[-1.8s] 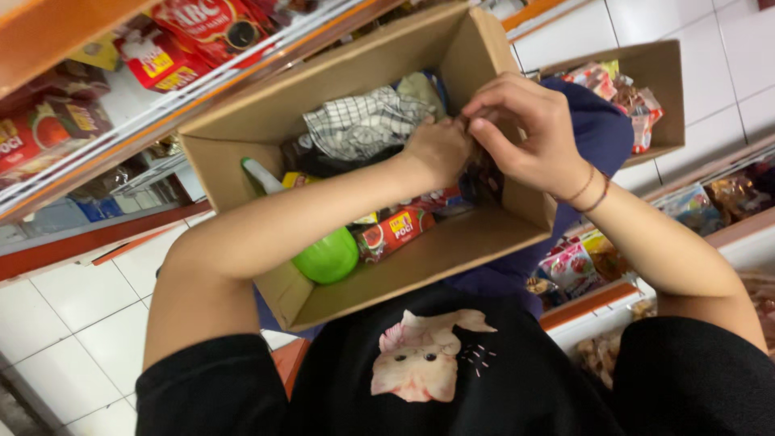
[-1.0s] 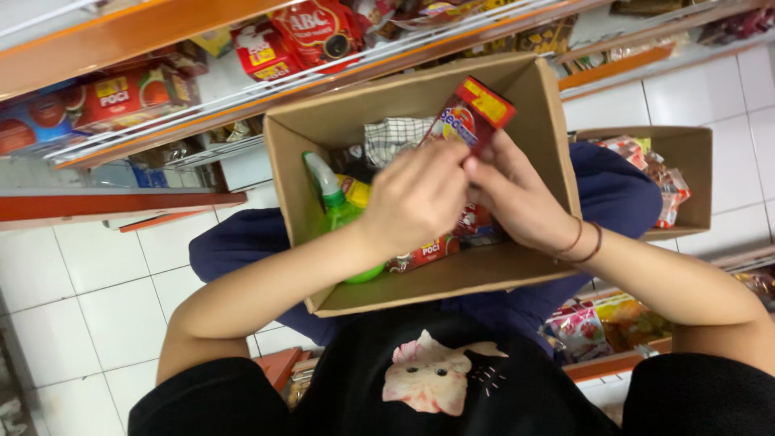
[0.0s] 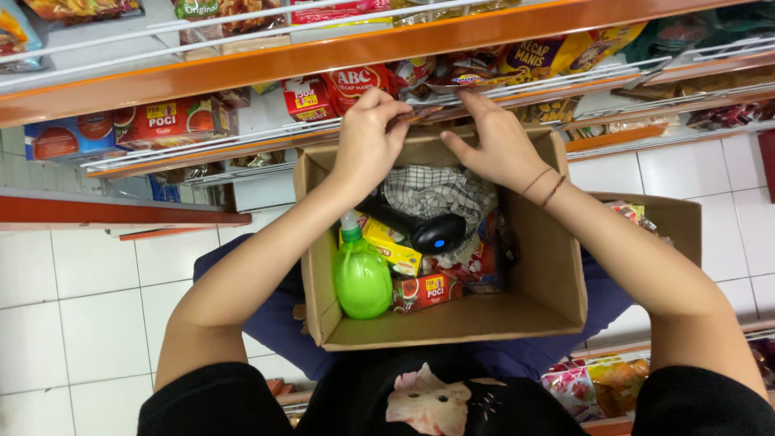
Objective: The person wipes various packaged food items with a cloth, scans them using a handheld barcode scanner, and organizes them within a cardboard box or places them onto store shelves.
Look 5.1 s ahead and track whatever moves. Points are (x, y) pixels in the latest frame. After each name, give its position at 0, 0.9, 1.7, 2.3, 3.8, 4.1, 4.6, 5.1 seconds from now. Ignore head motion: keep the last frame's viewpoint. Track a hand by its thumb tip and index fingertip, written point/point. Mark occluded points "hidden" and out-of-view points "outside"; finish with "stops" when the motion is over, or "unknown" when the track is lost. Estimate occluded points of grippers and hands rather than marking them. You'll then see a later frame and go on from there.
small dark red Sedaap pouch: (434, 115) (446, 126) (472, 111) (423, 83) (416, 85) (416, 85) (411, 79) (410, 77)
large Sedaap pouch with yellow price strip: (464, 73) (469, 76) (484, 73) (478, 67) stops
left hand: (406, 120)/(407, 108) (432, 129)/(441, 116) (464, 109)/(467, 96) (405, 84)/(402, 76) (388, 106)/(373, 99) (429, 138)/(419, 130) (466, 131)/(438, 97) (474, 125)/(437, 106)
right hand: (445, 135)/(462, 89) (507, 97)/(513, 73) (510, 70)/(518, 84) (451, 112)/(455, 93) (452, 128)/(451, 107) (480, 142)/(480, 124) (481, 162)/(479, 145) (484, 165)/(484, 152)

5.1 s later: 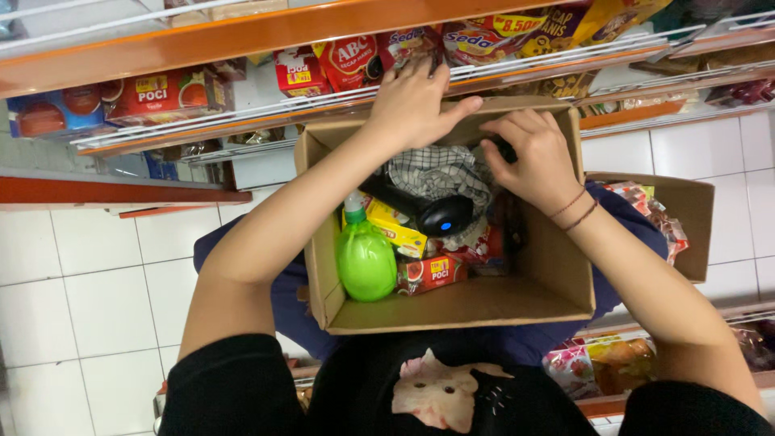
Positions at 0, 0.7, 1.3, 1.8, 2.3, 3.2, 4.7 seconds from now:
left hand: (478, 103)/(438, 81) (395, 75)/(373, 74) (375, 46)/(370, 47) (410, 129)/(390, 118) (409, 129)/(393, 130) (520, 224)/(515, 226) (355, 72)/(358, 57)
right hand: (488, 146)/(489, 133) (490, 140)/(490, 126) (443, 72)/(448, 52) (528, 122)/(543, 118) (512, 166)/(522, 164) (547, 151)/(539, 147) (430, 59)/(425, 49)

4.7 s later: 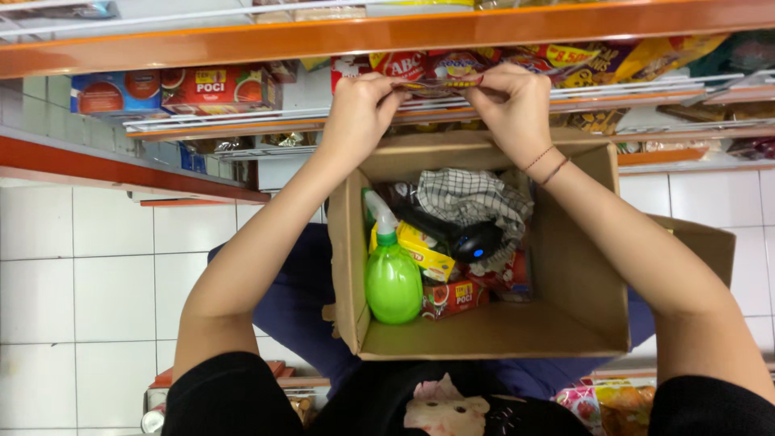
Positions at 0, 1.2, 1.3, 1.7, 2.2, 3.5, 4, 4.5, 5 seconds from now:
yellow and green Tong Tji tea box: (424, 253) (424, 253) (424, 253) (424, 253) (424, 253) (424, 253) (424, 253) (431, 239) (585, 260)
left hand: (402, 94)/(407, 81) (399, 80)/(395, 83) (398, 81)/(394, 84) (399, 93)/(394, 94) (395, 87)/(391, 85) (406, 155)/(406, 139) (425, 279)/(430, 267) (433, 263)/(449, 250) (532, 252)/(569, 182)
right hand: (473, 90)/(470, 80) (456, 78)/(463, 83) (456, 78)/(461, 86) (459, 86)/(468, 85) (456, 91)/(465, 93) (502, 161)/(504, 158) (495, 226)/(496, 222) (513, 214)/(512, 212) (539, 219)/(531, 200)

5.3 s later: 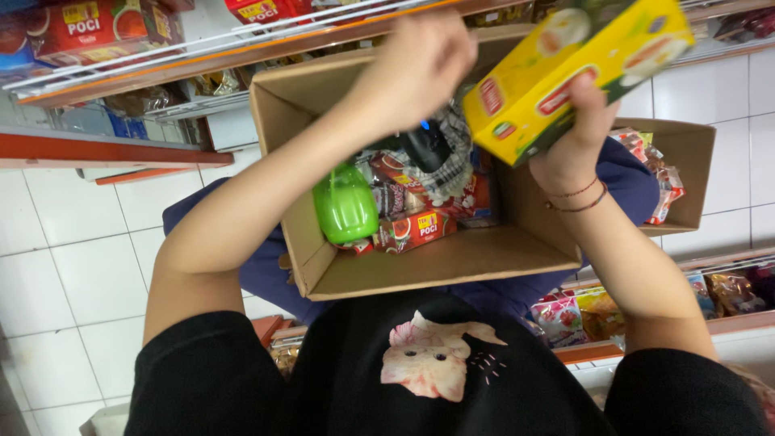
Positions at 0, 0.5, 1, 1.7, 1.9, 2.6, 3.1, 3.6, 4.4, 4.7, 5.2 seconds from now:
yellow and green Tong Tji tea box: (575, 75) (614, 64) (633, 59) (573, 103) (573, 119) outside outside (535, 87) outside (490, 91) outside
beige cloth: hidden hidden (479, 65) (449, 14) (457, 23) outside outside outside (454, 68) outside outside
left hand: (464, 48)/(459, 57) (480, 133)/(485, 119) (451, 42)/(456, 42) (441, 35)/outside (444, 40)/outside (469, 100)/(523, 48) (467, 139)/(542, 98) (411, 50)/outside (410, 147)/(457, 102) (432, 59)/outside (510, 134)/(543, 66)
right hand: (579, 83)/(571, 57) (598, 89)/(604, 44) (615, 112)/(573, 51) (579, 146)/(571, 92) (580, 154)/(583, 101) (561, 36)/outside (574, 47)/(517, 13) (575, 32)/(498, 24) (702, 26)/outside (530, 49)/(503, 18) (582, 57)/(553, 14)

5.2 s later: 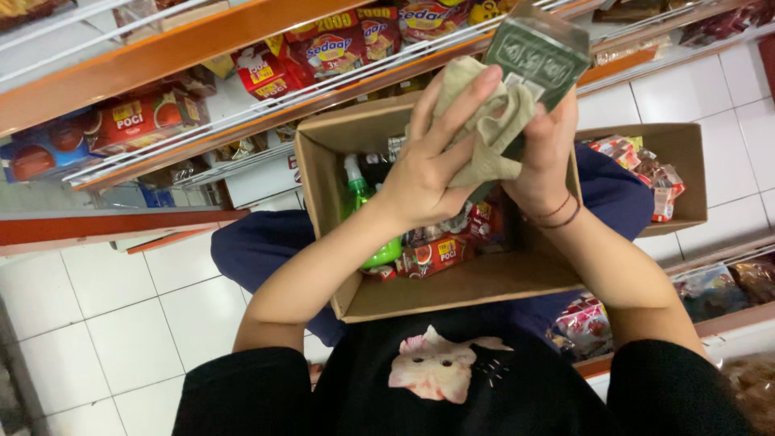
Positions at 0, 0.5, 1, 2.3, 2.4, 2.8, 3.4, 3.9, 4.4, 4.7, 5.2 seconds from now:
yellow and green Tong Tji tea box: (527, 91) (615, 96) (552, 114) (483, 182) (486, 175) (497, 142) (516, 85) (499, 163) (478, 124) (508, 85) (472, 116)
beige cloth: (484, 121) (495, 186) (510, 241) stops
white checked cloth: (444, 200) (444, 200) (425, 157) (552, 61) (534, 78) (529, 88) (462, 136) (424, 140) (434, 118) (486, 165) (444, 185)
left hand: (494, 170)/(512, 114) (503, 219)/(512, 192) (452, 212)/(482, 171) (489, 152)/(516, 102) (483, 172)/(527, 144) (469, 167)/(527, 145) (479, 180)/(463, 112) (452, 124)/(437, 44) (445, 115)/(429, 51) (477, 194)/(513, 139) (454, 204)/(454, 131)
right hand: (542, 105)/(516, 68) (705, 103)/(621, 59) (618, 103)/(538, 73) (520, 115)/(484, 81) (542, 103)/(486, 77) (555, 91)/(484, 76) (558, 101)/(553, 46) (530, 121)/(469, 118) (466, 148)/(468, 86) (537, 86)/(511, 53) (483, 144)/(474, 77)

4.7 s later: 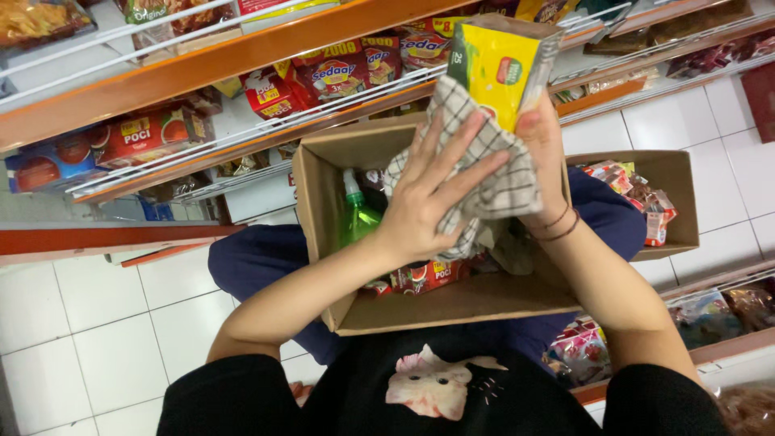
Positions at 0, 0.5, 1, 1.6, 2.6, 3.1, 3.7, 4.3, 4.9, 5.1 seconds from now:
yellow and green Tong Tji tea box: (499, 103) (466, 131) (540, 128) (512, 142) (487, 159) (507, 133) (499, 142) (469, 143) (432, 185) (403, 170)
white checked cloth: (478, 170) (442, 187) (445, 179) (449, 221) (449, 221) (449, 221) (449, 221) (449, 221) hidden hidden
black handheld barcode scanner: (416, 240) (416, 240) (416, 240) (415, 247) (421, 216) (418, 173) (420, 184) (407, 171) (422, 197) (430, 212)
left hand: (472, 204)/(504, 151) (450, 212)/(449, 143) (447, 153)/(437, 112) (402, 240)/(397, 241) (402, 239)/(410, 201) (422, 217)/(400, 171) (402, 227)/(389, 179) (440, 214)/(454, 186) (376, 222)/(388, 172) (378, 221)/(368, 173)
right hand: (525, 103)/(501, 74) (477, 156)/(468, 96) (552, 166)/(507, 124) (544, 157)/(509, 136) (543, 157)/(485, 130) (498, 161)/(538, 95) (497, 166)/(538, 92) (466, 181)/(528, 138) (435, 212)/(418, 219) (415, 224)/(417, 186)

